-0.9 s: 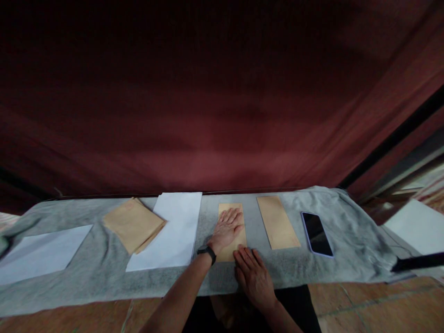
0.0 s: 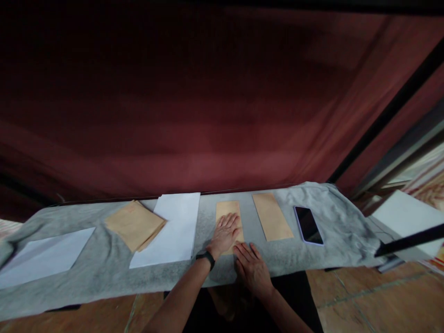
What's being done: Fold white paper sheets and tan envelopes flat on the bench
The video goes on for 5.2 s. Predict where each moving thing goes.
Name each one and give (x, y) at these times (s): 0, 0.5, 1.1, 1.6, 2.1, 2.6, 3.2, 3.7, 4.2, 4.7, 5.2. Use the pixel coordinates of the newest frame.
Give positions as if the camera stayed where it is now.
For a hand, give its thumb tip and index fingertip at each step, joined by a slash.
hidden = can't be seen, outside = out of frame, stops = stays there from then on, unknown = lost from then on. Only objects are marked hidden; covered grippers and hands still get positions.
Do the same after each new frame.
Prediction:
left hand: (238, 232)/(240, 220) (241, 232)/(243, 220) (241, 262)/(244, 243) (236, 279)/(236, 254) (235, 282)/(236, 256) (235, 282)/(236, 256) (236, 278)/(235, 253) (245, 234)/(242, 220) (238, 231)/(233, 218) (233, 257)/(236, 241) (238, 280)/(241, 255)
right hand: (239, 262)/(232, 249) (240, 262)/(233, 250) (245, 268)/(237, 257) (236, 259)/(230, 246) (236, 226)/(234, 214) (235, 238)/(236, 223) (242, 269)/(239, 251) (242, 268)/(238, 251) (241, 268)/(238, 251) (242, 267)/(240, 251) (242, 250)/(237, 237)

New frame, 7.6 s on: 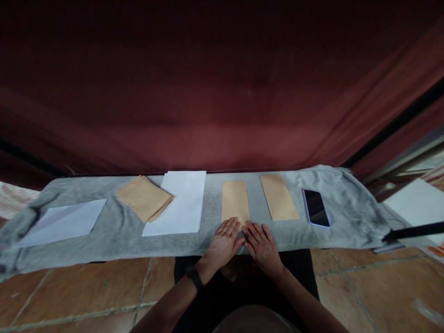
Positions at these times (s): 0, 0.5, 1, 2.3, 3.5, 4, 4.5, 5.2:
left hand: (242, 240)/(241, 224) (252, 216)/(248, 202) (251, 210)/(247, 198) (242, 197)/(240, 187) (238, 246)/(236, 230) (238, 247)/(240, 229) (237, 246)/(237, 231) (236, 248)/(231, 229)
right hand: (247, 243)/(243, 229) (247, 243)/(243, 230) (246, 242)/(243, 229) (246, 242)/(243, 227) (232, 216)/(232, 204) (239, 207)/(245, 195) (235, 218)/(236, 204) (241, 237)/(245, 220)

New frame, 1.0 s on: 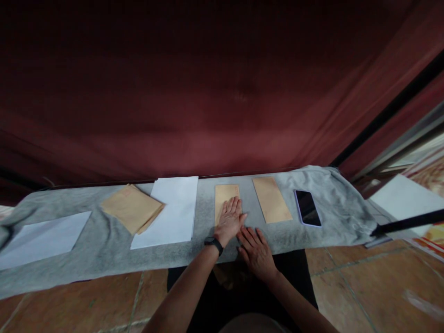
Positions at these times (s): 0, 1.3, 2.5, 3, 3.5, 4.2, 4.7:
left hand: (245, 214)/(241, 202) (235, 201)/(234, 191) (232, 252)/(230, 235) (233, 253)/(234, 234) (232, 253)/(232, 237) (231, 254)/(225, 236) (244, 228)/(241, 214)
right hand: (241, 248)/(237, 234) (241, 248)/(237, 233) (226, 221)/(226, 209) (232, 212)/(238, 200) (228, 223)/(230, 209) (235, 243)/(239, 225) (238, 246)/(236, 235)

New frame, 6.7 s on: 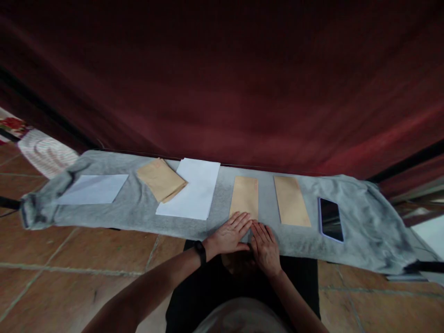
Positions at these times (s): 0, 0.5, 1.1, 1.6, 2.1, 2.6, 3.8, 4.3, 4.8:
tan envelope: (245, 200) (245, 200) (245, 200) (245, 200) (245, 200) (246, 199) (296, 200) stops
left hand: (250, 250)/(253, 223) (249, 250)/(252, 226) (247, 241)/(250, 224) (240, 232)/(244, 218) (234, 218)/(232, 208) (239, 216)/(233, 216) (252, 227)/(249, 228) stops
right hand: (255, 239)/(251, 225) (255, 235)/(251, 223) (248, 205)/(251, 194) (250, 214)/(252, 201) (246, 229)/(250, 214) (253, 231)/(251, 215) (297, 217)/(299, 223) (300, 219)/(299, 222) (296, 220)/(296, 225)

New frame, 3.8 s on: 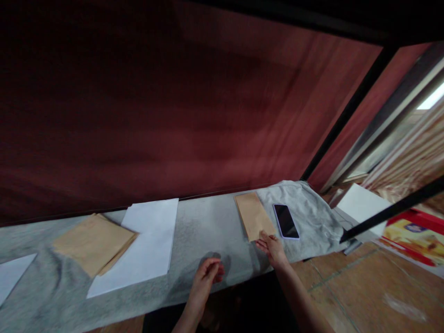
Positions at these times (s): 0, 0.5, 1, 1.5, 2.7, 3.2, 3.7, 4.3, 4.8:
white paper sheet: (142, 244) (142, 244) (142, 244) (142, 244) (143, 245) (209, 235) stops
left hand: (219, 262)/(219, 263) (216, 265)/(218, 266) (216, 266)/(219, 268) (203, 266)/(205, 264) (163, 264)/(168, 257) (225, 268)/(230, 260) (200, 266)/(196, 252) (198, 268)/(198, 253) (198, 269)/(198, 255)

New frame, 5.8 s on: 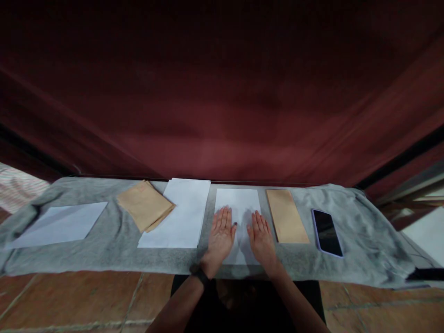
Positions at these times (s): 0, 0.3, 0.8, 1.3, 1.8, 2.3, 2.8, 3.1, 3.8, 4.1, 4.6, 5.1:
left hand: (234, 226)/(230, 210) (242, 217)/(241, 204) (244, 218)/(242, 205) (242, 217)/(241, 205) (233, 200)/(229, 191) (229, 225)/(228, 210) (226, 245)/(220, 229) (221, 250)/(217, 233) (224, 250)/(217, 234) (237, 238)/(233, 222) (231, 221)/(224, 210) (229, 206)/(225, 196)
right hand: (249, 228)/(251, 214) (245, 211)/(242, 201) (246, 202)/(248, 192) (242, 204)/(241, 195) (244, 201)/(246, 192) (239, 220)/(240, 207) (247, 243)/(252, 226) (253, 250)/(258, 232) (251, 262)/(256, 241) (252, 247)/(251, 230) (251, 225)/(254, 213) (246, 203)/(250, 193)

